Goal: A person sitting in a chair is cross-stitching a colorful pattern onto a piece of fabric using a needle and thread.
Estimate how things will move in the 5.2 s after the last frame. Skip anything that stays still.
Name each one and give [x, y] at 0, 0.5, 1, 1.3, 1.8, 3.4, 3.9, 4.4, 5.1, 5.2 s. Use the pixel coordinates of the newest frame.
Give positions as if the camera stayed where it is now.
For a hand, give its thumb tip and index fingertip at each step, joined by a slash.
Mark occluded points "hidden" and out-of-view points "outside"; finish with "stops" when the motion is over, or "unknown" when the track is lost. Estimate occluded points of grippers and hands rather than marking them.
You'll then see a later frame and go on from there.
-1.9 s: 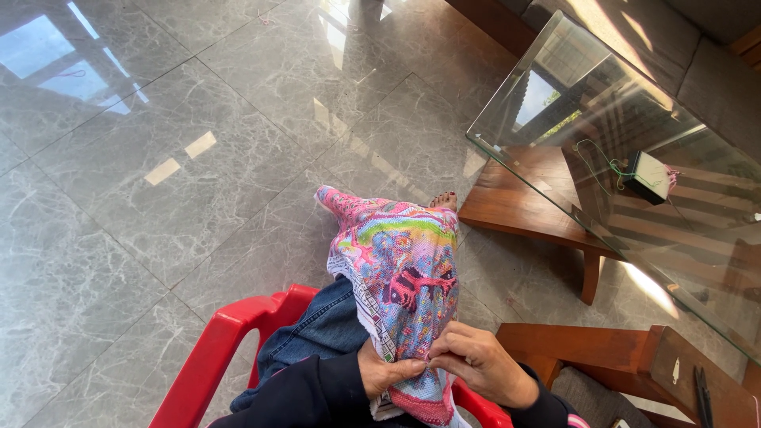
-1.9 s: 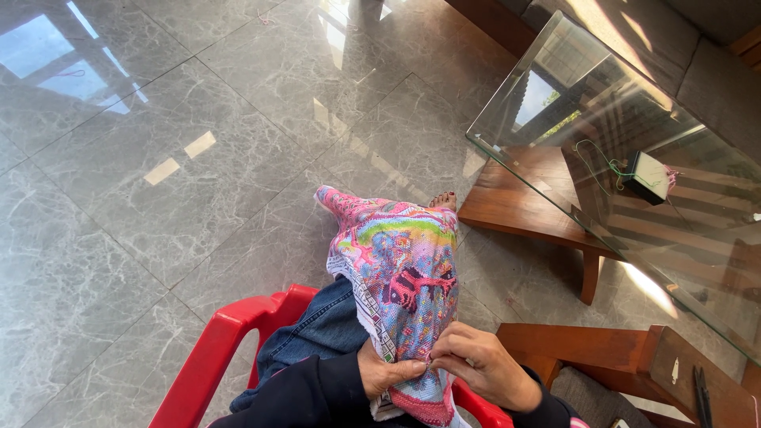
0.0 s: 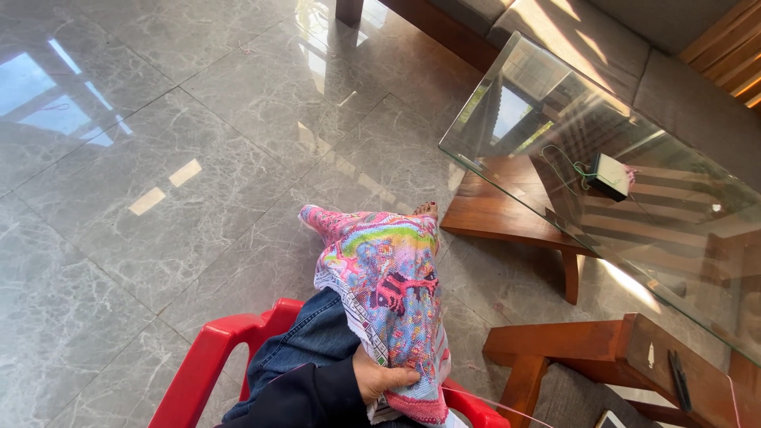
needle with pink thread: hidden [417, 355] [418, 355] [419, 355] [423, 351] hidden hidden [492, 353] [445, 377] [435, 371]
left hand: [420, 372]/[413, 326] [417, 372]/[417, 332] [417, 373]/[419, 336] [417, 373]/[419, 332] [416, 364]/[421, 336] [423, 351]/[409, 307] [423, 346]/[414, 309] [434, 375]/[421, 323] [427, 367]/[430, 336] [426, 364]/[425, 332]

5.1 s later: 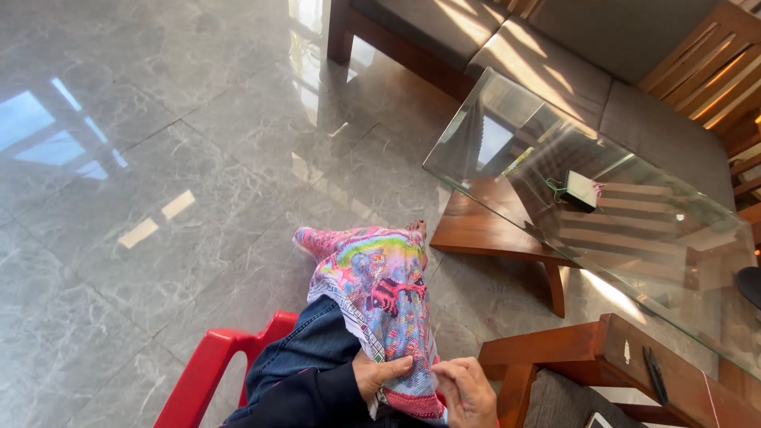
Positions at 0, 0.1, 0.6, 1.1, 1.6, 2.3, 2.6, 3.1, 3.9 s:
needle with pink thread: [429, 369] [421, 364] [416, 357] [414, 355] [417, 357] [429, 346] [420, 359] [414, 354] [416, 356]
right hand: [437, 373]/[431, 366] [430, 374]/[425, 362] [425, 366]/[422, 354] [424, 362]/[419, 353] [425, 358]/[422, 358] [436, 349]/[435, 341] [428, 365]/[425, 353] [425, 362]/[419, 347] [424, 359]/[418, 354]

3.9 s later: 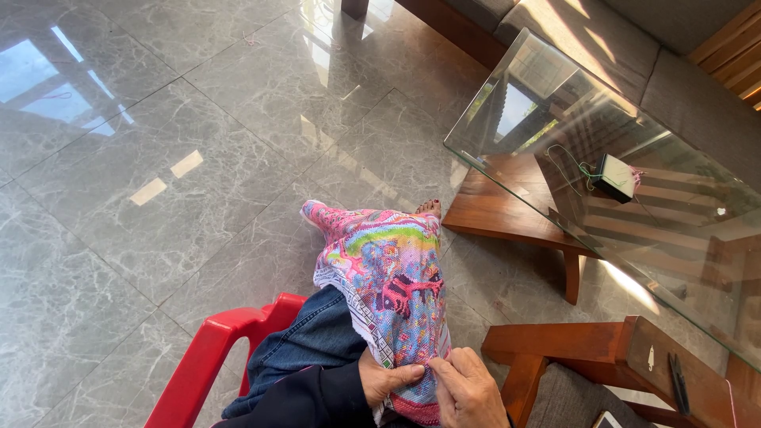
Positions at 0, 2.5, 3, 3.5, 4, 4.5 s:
colorful cross-stitch fabric: [392, 296] [403, 293] [409, 297] [403, 292] stops
needle with pink thread: [427, 361] hidden [477, 371] [460, 361] [458, 359] [452, 361]
left hand: [423, 367]/[421, 332] [453, 360]/[441, 320] [456, 372]/[453, 344] [452, 371]/[455, 347] [449, 370]/[448, 339] [449, 370]/[448, 343]

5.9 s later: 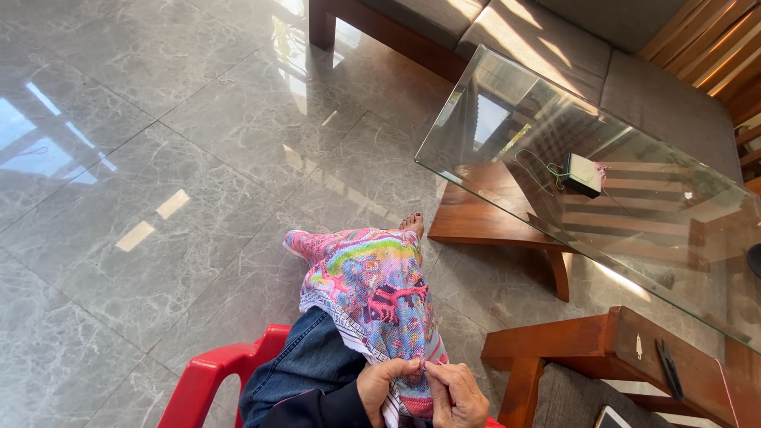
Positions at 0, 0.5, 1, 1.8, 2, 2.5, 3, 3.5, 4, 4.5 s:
colorful cross-stitch fabric: [378, 304] [379, 305] [373, 308] [372, 312] [371, 312] [361, 309] stops
needle with pink thread: [423, 364] [421, 363] [406, 356] [403, 353] [413, 330] [398, 340] [384, 351] [370, 361] stops
left hand: [418, 362]/[429, 359] [418, 363]/[430, 362] [409, 379]/[407, 339] [384, 390]/[389, 352] [368, 387]/[370, 351] [354, 383]/[357, 337] [351, 365]/[358, 340] [361, 383]/[367, 355] [362, 371]/[371, 352] [364, 372]/[370, 352]
right hand: [426, 371]/[426, 364] [420, 369]/[423, 363] [408, 368]/[408, 352] [407, 351]/[409, 361] [430, 293]/[433, 299] unknown

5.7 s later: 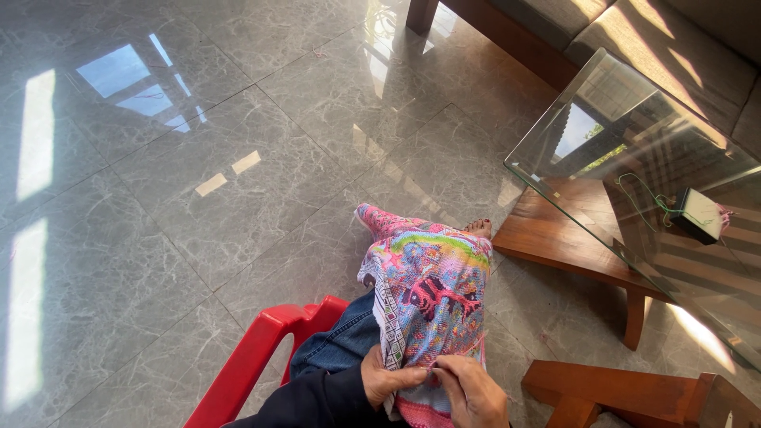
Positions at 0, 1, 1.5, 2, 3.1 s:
colorful cross-stitch fabric: [426, 303] [433, 313] [433, 313] [435, 317] [432, 312]
needle with pink thread: [432, 369] hidden hidden [542, 410] [453, 381]
left hand: [426, 373]/[432, 355] [450, 393]/[434, 330] [444, 367]/[435, 333] [450, 393]/[441, 340] [452, 392]/[447, 347]

